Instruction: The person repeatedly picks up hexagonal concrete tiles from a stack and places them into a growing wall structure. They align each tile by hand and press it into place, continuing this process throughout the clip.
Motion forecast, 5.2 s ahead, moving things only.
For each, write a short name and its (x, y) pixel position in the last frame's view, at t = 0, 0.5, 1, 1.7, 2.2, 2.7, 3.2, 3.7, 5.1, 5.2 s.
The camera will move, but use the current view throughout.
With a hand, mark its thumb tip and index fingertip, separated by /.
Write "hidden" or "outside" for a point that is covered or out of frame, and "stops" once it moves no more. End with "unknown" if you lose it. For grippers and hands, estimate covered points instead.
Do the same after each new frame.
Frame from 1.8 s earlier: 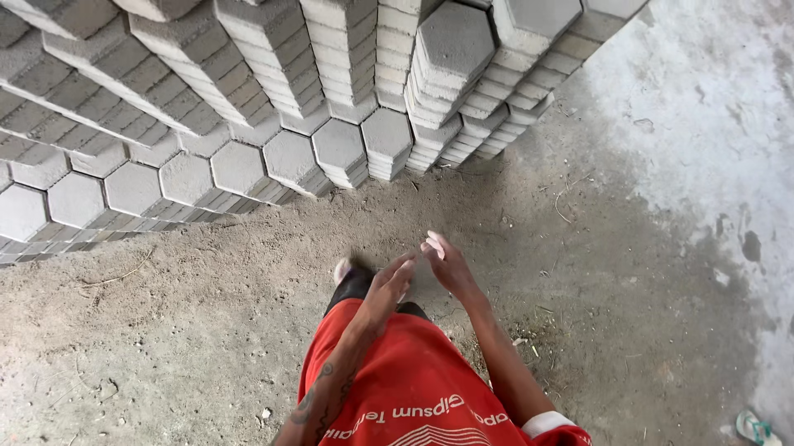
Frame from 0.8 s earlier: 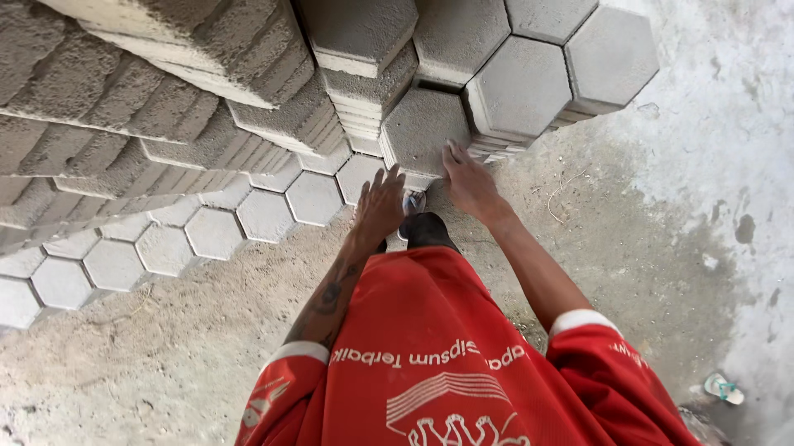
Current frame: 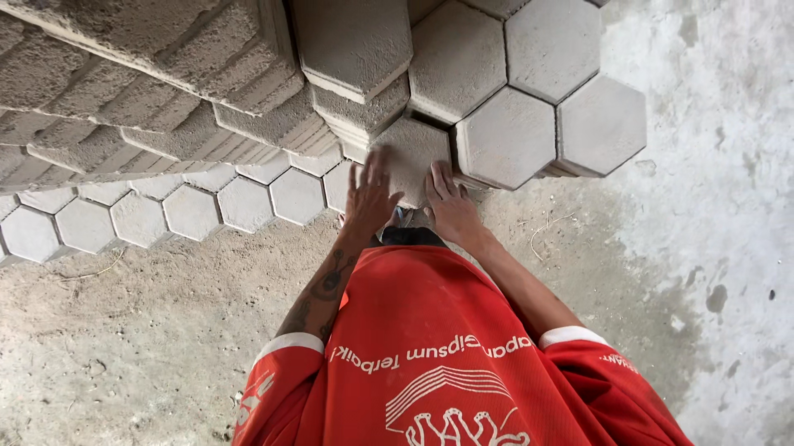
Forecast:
gray hexagonal concrete tile: (411, 159) (409, 159) (412, 152) (416, 159) (397, 166) (397, 166) (397, 166) (397, 166) hidden hidden
smooth gray hexagonal concrete tile: (354, 40) (354, 40) (354, 40) (354, 40) (354, 40) (354, 40) (358, 74) (364, 86) (408, 169) (408, 169)
left hand: (401, 190)/(388, 164) (387, 180)/(370, 170) (376, 176)/(368, 153) (387, 177)/(371, 154) (365, 161)/(349, 139) (309, 132)/(293, 112) (317, 112)/(300, 93) (315, 127)/(300, 102) (373, 173)/(359, 148) (365, 185)/(366, 173)
right hand: (426, 208)/(426, 175) (420, 206)/(447, 173) (430, 192)/(433, 205) (431, 196)/(434, 211) (409, 127)/(440, 113) (379, 48)/(404, 39) (404, 74)/(428, 60) (387, 55)/(399, 39) (440, 194)/(461, 192) (429, 209)/(432, 207)

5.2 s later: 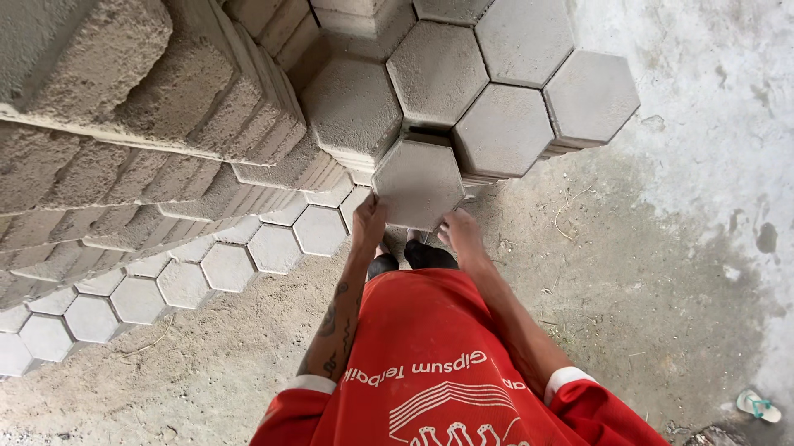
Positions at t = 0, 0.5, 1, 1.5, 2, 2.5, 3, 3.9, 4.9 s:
smooth gray hexagonal concrete tile: (417, 183) (425, 164) (422, 165) (420, 174) stops
left hand: (381, 207)/(379, 196) (389, 187)/(390, 180) (385, 185)/(385, 177) (378, 193)/(376, 181) (416, 203)/(418, 173) (459, 171)/(451, 146) (489, 180)/(487, 144) (488, 189)/(488, 155) (400, 197)/(378, 183)
right hand: (446, 215)/(448, 213) (454, 192)/(449, 194) (455, 198)/(448, 209) (430, 183)/(450, 155) (454, 172)/(470, 141) (519, 134)/(531, 103) (520, 191)/(516, 156) (541, 175)/(540, 141) (477, 196)/(472, 199)

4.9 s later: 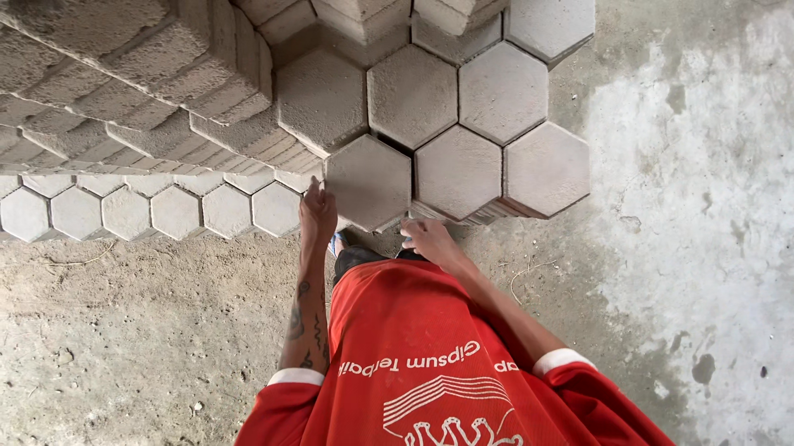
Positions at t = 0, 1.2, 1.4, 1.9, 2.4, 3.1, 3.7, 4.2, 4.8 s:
left hand: (332, 196)/(319, 177) (330, 182)/(330, 171) (332, 184)/(329, 175) (313, 190)/(321, 186) outside outside outside outside outside
right hand: (400, 220)/(401, 223) (381, 203)/(382, 209) (374, 224)/(388, 210) (373, 216)/(385, 226) (129, 74)/(218, 41) outside outside outside outside

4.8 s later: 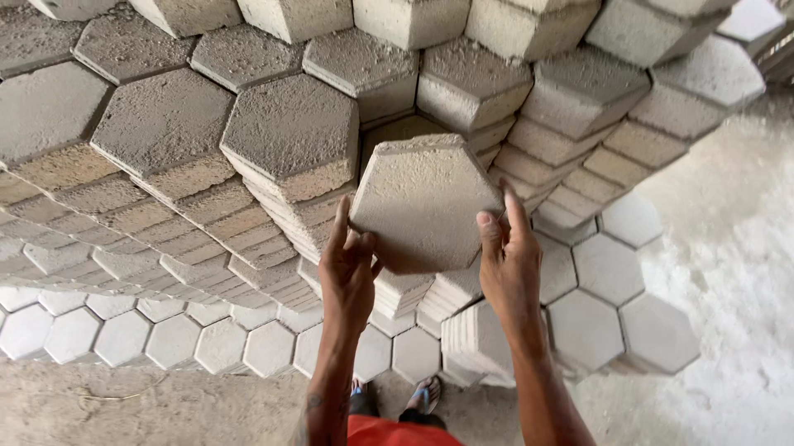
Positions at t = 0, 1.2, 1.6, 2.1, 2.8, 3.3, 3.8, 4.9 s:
light gray hexagonal concrete tile: (426, 206) (375, 409) (397, 361) (401, 358) (417, 340) stops
left hand: (369, 242)/(344, 210) (354, 395)/(351, 382) (376, 356)/(379, 340) (386, 353)/(386, 335) (397, 344)/(399, 343) (394, 351)/(396, 345) (391, 359)/(412, 343) (378, 369)/(378, 357)
right hand: (489, 216)/(505, 187) (400, 422)/(403, 421) (417, 369)/(419, 366) (418, 372)/(422, 372) (423, 366)/(429, 367) (425, 366)/(430, 366) (416, 361)/(435, 356) (399, 381)/(400, 383)

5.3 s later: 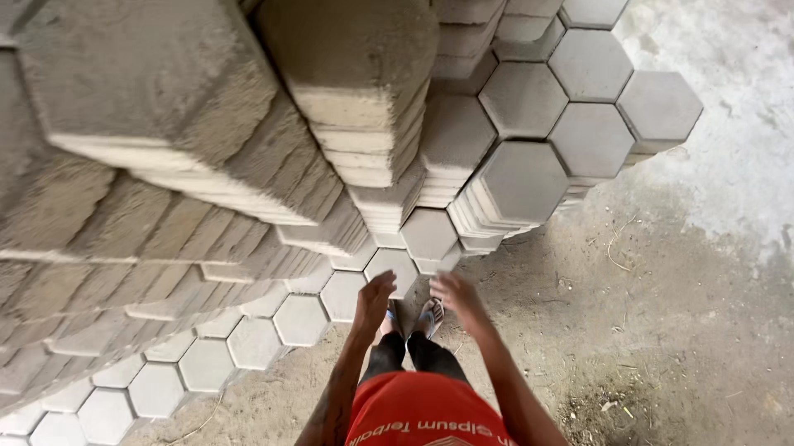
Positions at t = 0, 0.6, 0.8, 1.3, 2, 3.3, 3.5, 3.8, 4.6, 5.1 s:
rough brownish hexagonal concrete tile: (347, 35) (347, 35) (347, 35) (375, 62) (367, 66) (393, 116) (422, 185) (444, 266) (436, 243) (434, 241)
left hand: (395, 281)/(394, 270) (369, 202)/(332, 159) (376, 180)/(325, 136) (378, 138)/(321, 119) (362, 120)/(294, 129) (374, 198)/(308, 152) (393, 251)/(339, 203) (417, 294)/(391, 258) (421, 256)/(410, 237) (420, 247)/(412, 248)
right hand: (435, 272)/(437, 271) (458, 117)/(456, 99) (439, 52)/(445, 40) (471, 110)/(461, 98) (481, 34)/(475, 63) (447, 111)/(459, 61) (480, 197)/(494, 162) (478, 272)/(491, 263) (456, 240)/(462, 242) (451, 251)/(456, 257)

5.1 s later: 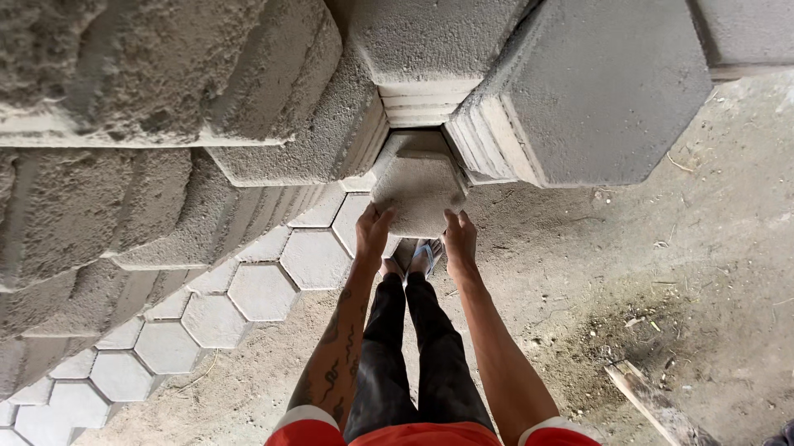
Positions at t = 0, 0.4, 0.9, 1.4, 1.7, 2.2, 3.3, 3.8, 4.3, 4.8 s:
rough brownish hexagonal concrete tile: (418, 195) (419, 170) stops
left hand: (396, 209)/(385, 207) (391, 194)/(389, 196) (388, 201)/(389, 206) (386, 200)/(390, 204) (381, 225)/(375, 207) (414, 255)/(403, 218) (393, 240)/(366, 198) (391, 275)/(368, 240) (377, 312)/(364, 282) outside/(306, 393)
right hand: (446, 208)/(456, 210) (455, 178)/(456, 181) (458, 191)/(450, 203) (455, 195)/(450, 189) (405, 221)/(412, 185) (442, 254)/(470, 242) (420, 214)/(427, 182) (435, 251)/(454, 237) (433, 292)/(446, 265) (388, 346)/(399, 298)

